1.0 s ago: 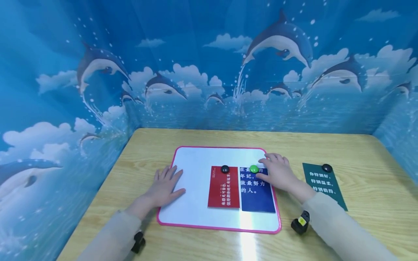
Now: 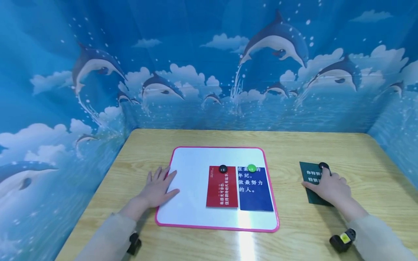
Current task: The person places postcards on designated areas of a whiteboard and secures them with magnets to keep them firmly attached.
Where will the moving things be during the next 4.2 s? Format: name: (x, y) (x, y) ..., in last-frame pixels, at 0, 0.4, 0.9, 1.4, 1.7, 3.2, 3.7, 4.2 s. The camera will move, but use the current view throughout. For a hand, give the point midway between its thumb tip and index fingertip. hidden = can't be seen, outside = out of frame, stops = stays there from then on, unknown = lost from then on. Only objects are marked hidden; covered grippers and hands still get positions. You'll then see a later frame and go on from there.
dark green postcard: (317, 181) (317, 181) (321, 185) (319, 186) (318, 186) hidden (311, 187) (301, 179)
right hand: (314, 176) (321, 177) (324, 176) (324, 177) (328, 177) unknown

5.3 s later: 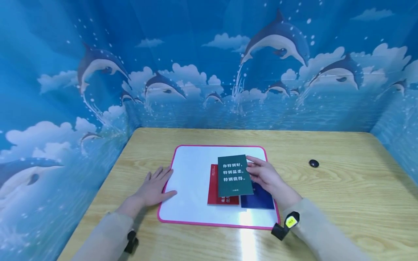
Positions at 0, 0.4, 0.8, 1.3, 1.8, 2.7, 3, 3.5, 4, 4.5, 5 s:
dark green postcard: (234, 175) (216, 176) (203, 179) (200, 180) (194, 181) (191, 183) stops
right hand: (247, 162) (229, 162) (216, 165) (213, 166) (208, 166) (215, 161) (221, 161) (221, 162) (226, 165) (246, 164) (272, 159)

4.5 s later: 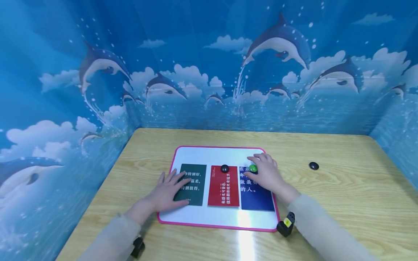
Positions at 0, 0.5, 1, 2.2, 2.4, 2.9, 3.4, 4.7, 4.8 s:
round black magnet: (313, 166) (313, 166) hidden (315, 166) (314, 166) (313, 167) (300, 162) (240, 152) (237, 152)
left hand: (190, 190) (190, 189) (180, 185) (182, 189) unknown
right hand: (246, 165) (272, 161) (294, 161) (315, 165) (315, 166) (315, 167) (301, 163) (241, 152) (237, 153)

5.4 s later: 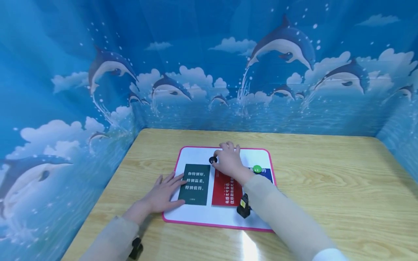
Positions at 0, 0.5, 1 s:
round black magnet: (213, 160) (204, 166) (199, 168)
right hand: (212, 161) (203, 166) (198, 166)

